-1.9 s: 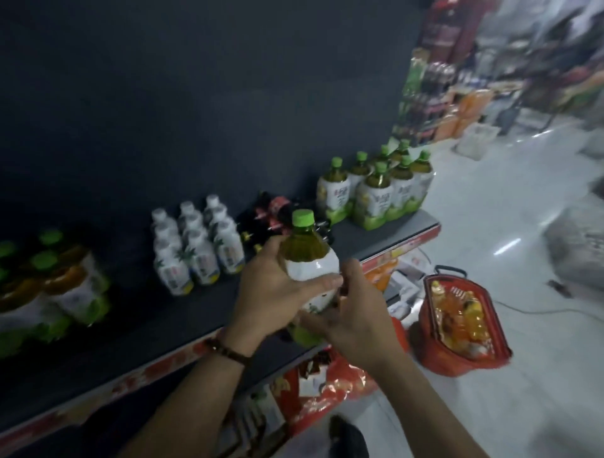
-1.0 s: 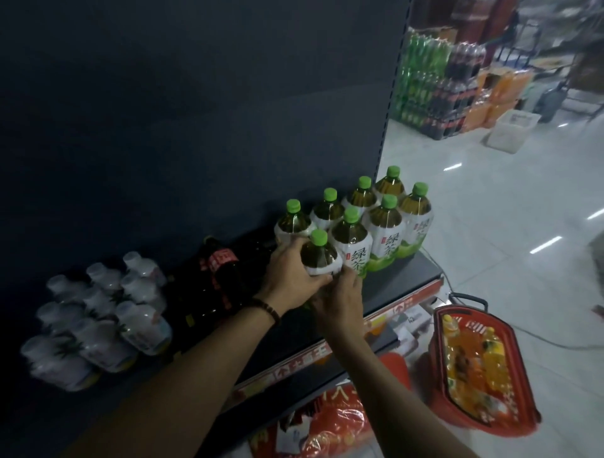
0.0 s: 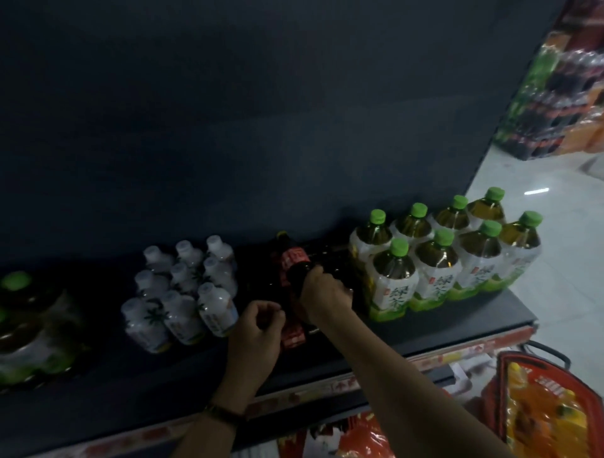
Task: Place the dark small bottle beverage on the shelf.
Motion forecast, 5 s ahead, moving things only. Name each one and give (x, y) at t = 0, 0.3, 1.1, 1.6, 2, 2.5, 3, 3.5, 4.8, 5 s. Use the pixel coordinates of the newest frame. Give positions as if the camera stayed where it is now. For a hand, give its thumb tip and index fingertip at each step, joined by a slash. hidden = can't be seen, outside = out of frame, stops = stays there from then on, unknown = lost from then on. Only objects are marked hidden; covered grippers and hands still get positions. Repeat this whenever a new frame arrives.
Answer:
small cola bottle with yellow cap: (298, 269) (290, 272) (183, 367) (142, 452) outside outside outside (67, 450) outside outside
small cola bottle with yellow cap: (298, 334) (298, 334) (290, 340) (225, 396) outside outside (112, 423) (114, 400) (56, 446) (56, 446)
left hand: (280, 310)/(281, 310) (285, 288)/(283, 292) (199, 364)/(202, 358) (156, 445)/(151, 425) outside outside outside (89, 448)/(66, 444) outside outside
right hand: (295, 295)/(317, 278) (283, 303)/(293, 292) (281, 371)/(287, 333) (222, 418)/(211, 388) outside outside (95, 450)/(123, 419) (105, 427)/(121, 395) outside outside

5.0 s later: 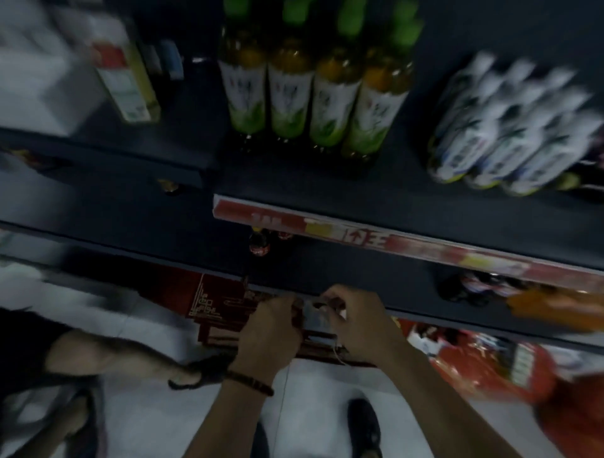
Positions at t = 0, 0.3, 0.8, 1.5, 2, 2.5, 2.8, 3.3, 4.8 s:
small cola bottle with yellow cap: outside outside outside outside outside (598, 195) (584, 203) (379, 289) (261, 268)
small cola bottle with yellow cap: outside outside outside outside outside (586, 200) outside (500, 262) (282, 248)
left hand: (294, 315)/(297, 316) (428, 285)/(423, 269) outside/(599, 217) outside outside outside outside/(585, 187) (440, 341)/(387, 274) (274, 283)/(261, 266)
right hand: (320, 308)/(318, 305) (464, 298)/(461, 295) outside outside outside (595, 207)/(580, 191) outside (496, 298)/(489, 256) (287, 265)/(298, 243)

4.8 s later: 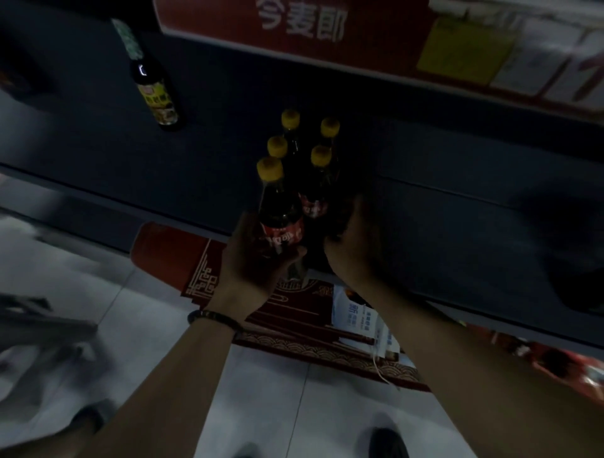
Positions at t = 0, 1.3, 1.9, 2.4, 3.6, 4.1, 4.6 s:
small cola bottle with yellow cap: (280, 225) (320, 199) (318, 194) stops
small cola bottle with yellow cap: (316, 198) (356, 182) (391, 134) stops
left hand: (300, 252)/(280, 221) (330, 214)/(268, 208) (380, 317)/(374, 306) unknown
right hand: (324, 226)/(343, 193) (340, 207)/(353, 187) (427, 301)/(422, 294) unknown

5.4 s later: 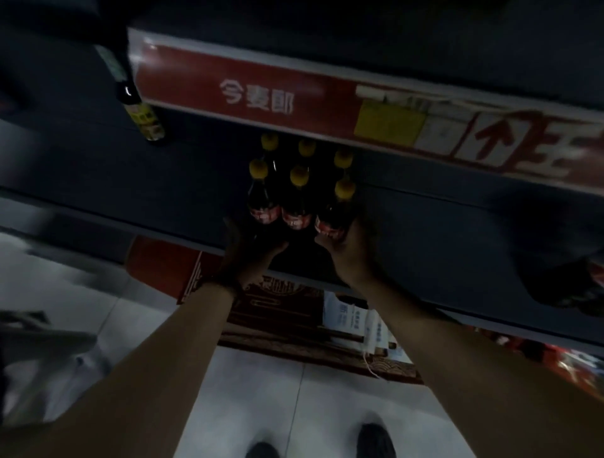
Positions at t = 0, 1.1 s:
left hand: (289, 239)/(254, 218) (275, 234)/(271, 242)

